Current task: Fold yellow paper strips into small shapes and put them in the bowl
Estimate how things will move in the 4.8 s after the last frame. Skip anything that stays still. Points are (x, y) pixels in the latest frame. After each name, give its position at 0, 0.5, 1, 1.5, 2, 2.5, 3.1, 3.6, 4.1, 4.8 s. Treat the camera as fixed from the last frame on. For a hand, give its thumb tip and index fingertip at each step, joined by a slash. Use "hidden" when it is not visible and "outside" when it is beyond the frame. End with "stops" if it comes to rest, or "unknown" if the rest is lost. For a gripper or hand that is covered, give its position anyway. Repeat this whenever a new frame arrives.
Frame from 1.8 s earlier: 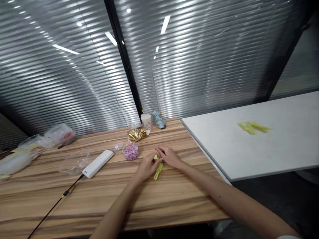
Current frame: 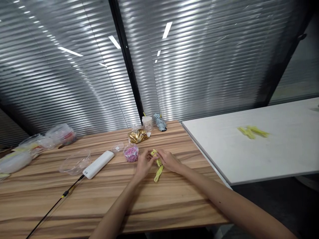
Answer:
yellow paper strip: (156, 156) (156, 157) (154, 154) (157, 156) (159, 158) (159, 163) (158, 165) (157, 160) (154, 158) (152, 160)
left hand: (158, 156)/(156, 152) (156, 155)/(155, 153) (158, 156)/(153, 156) (156, 153)/(157, 156) (160, 158)/(161, 159) (162, 165)/(162, 164) (161, 170)/(161, 168) (158, 164)/(157, 163) (159, 164)/(160, 162) (157, 162)/(152, 166)
right hand: (158, 155)/(154, 153) (156, 154)/(152, 156) (156, 153)/(155, 159) (158, 150)/(159, 158) (159, 150)/(161, 159) (159, 154)/(158, 162) (156, 155)/(156, 163) (156, 152)/(155, 160) stops

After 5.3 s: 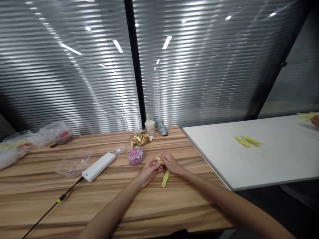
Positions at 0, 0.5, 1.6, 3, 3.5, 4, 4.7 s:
yellow paper strip: (159, 160) (160, 159) (160, 158) (141, 149) (114, 156) (86, 164) (86, 164)
yellow paper strip: (165, 179) (165, 179) (165, 179) (165, 179) (163, 182) (159, 178) (157, 174)
left hand: (161, 163)/(161, 162) (162, 160)/(161, 164) (160, 161)/(158, 158) (140, 149)/(138, 147) (80, 155)/(81, 151) (125, 147)/(126, 146) (138, 152)/(139, 156)
right hand: (160, 155)/(161, 163) (160, 154)/(160, 164) (159, 161)/(155, 158) (164, 172)/(162, 173) (164, 180)/(158, 181) (163, 179)/(157, 180) (163, 175)/(158, 174)

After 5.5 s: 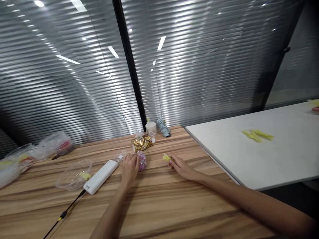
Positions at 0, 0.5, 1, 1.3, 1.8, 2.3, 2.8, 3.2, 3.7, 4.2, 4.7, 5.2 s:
left hand: (140, 157)/(141, 157) (136, 156)/(136, 152) (138, 156)/(139, 155) (138, 156)/(139, 156) (139, 157)/(139, 160) (139, 158)/(139, 162) (140, 157)/(139, 163) (139, 156)/(138, 162) (139, 157)/(137, 163) (138, 157)/(136, 163) (137, 157)/(136, 159) (136, 158)/(137, 155)

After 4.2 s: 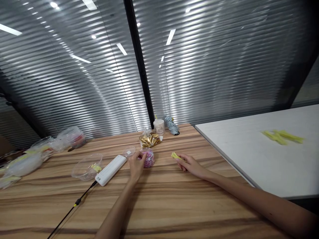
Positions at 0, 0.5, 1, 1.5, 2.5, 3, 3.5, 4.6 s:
left hand: (146, 153)/(144, 159) (145, 153)/(144, 155) (144, 154)/(145, 151) (145, 153)/(147, 150) (166, 165)/(168, 166) (173, 159)/(170, 161) (170, 157)/(168, 157) (170, 157)/(170, 159)
right hand: (177, 159)/(175, 162) (177, 159)/(175, 162) (177, 160)/(175, 161) (177, 159)/(175, 162) (177, 158)/(177, 163) (174, 155)/(172, 156) (169, 154)/(169, 152) (170, 154)/(172, 156)

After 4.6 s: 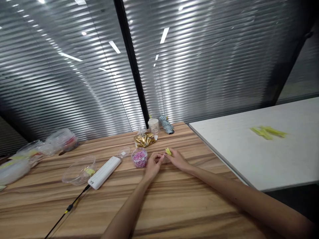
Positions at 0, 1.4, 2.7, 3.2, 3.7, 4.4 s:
yellow paper strip: (168, 152) (166, 154) (161, 158) (160, 161) (162, 156) (167, 148)
left hand: (164, 157)/(164, 158) (163, 156)/(161, 151) (161, 156)/(160, 156) (163, 164)/(162, 161) (164, 158)/(165, 164) (162, 155)/(164, 158)
right hand: (165, 153)/(166, 156) (164, 156)/(161, 151) (165, 161)/(160, 159) (165, 162)/(163, 160) (167, 158)/(166, 158) (169, 150)/(167, 152)

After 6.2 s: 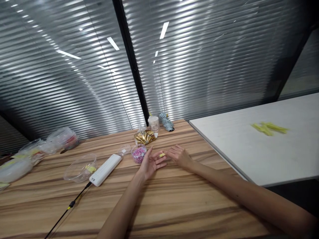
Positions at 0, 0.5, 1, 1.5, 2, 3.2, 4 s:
yellow paper strip: (162, 155) (163, 154) (161, 153) (161, 153) (162, 153) (93, 164) (93, 164)
left hand: (152, 148)/(162, 152) (153, 149)/(158, 154) (165, 156)/(162, 150) (161, 153)/(159, 152) (160, 151)/(161, 151) (102, 155)/(90, 155) (145, 151)/(146, 154)

